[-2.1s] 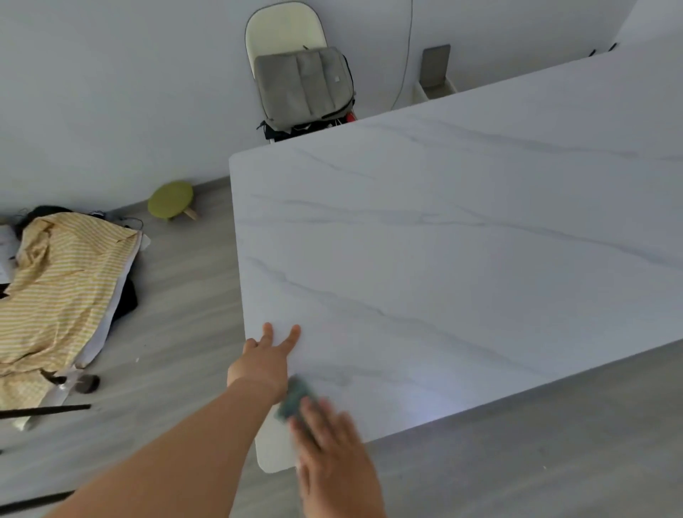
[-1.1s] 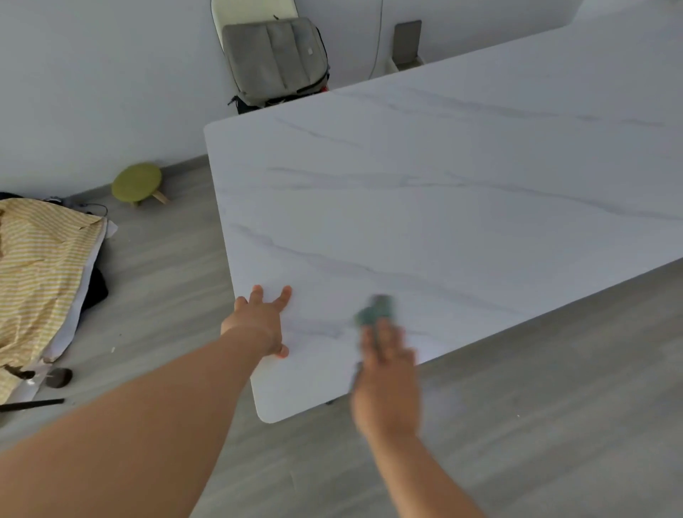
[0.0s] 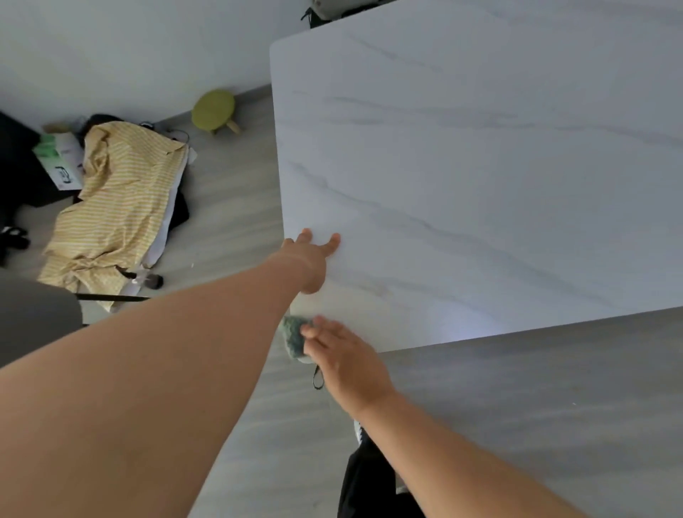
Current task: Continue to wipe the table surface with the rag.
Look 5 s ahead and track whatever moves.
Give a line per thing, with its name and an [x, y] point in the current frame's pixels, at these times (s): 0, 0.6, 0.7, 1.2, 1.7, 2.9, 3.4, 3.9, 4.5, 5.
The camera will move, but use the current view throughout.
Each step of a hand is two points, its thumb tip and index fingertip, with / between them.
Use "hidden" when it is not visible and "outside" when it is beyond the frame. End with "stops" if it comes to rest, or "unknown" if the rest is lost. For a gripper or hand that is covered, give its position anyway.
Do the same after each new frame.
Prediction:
green rag with hanging loop: [298, 337] [406, 286] [469, 270] [487, 230] outside outside [415, 33] [412, 0] [597, 68] outside
left hand: [300, 271]/[336, 231] [409, 214]/[409, 206] [448, 206]/[444, 184] [492, 190]/[469, 132] [476, 171]/[457, 120] [459, 99]/[421, 63] [460, 105]/[422, 65] [451, 104]/[422, 59] [467, 99]/[436, 65] [651, 157]/[648, 127]
right hand: [323, 359]/[309, 355] [424, 318]/[405, 293] [483, 297]/[463, 271] [500, 267]/[490, 237] outside [653, 6]/outside [422, 43]/[405, 51] [408, 11]/[394, 15] [589, 94]/[572, 85] outside

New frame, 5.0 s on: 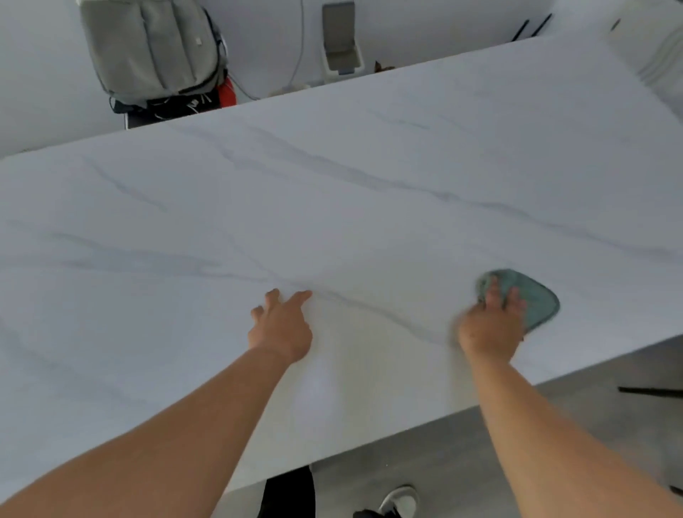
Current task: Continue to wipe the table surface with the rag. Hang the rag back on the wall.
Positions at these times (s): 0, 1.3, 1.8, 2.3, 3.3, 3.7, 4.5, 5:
green rag with hanging loop: [519, 299] [632, 285] [677, 286] outside hidden hidden hidden hidden
left hand: [298, 322]/[306, 288] [432, 252]/[431, 227] [460, 265]/[448, 210] outside unknown
right hand: [480, 302]/[489, 280] [584, 289]/[603, 266] [640, 311]/[643, 270] outside unknown

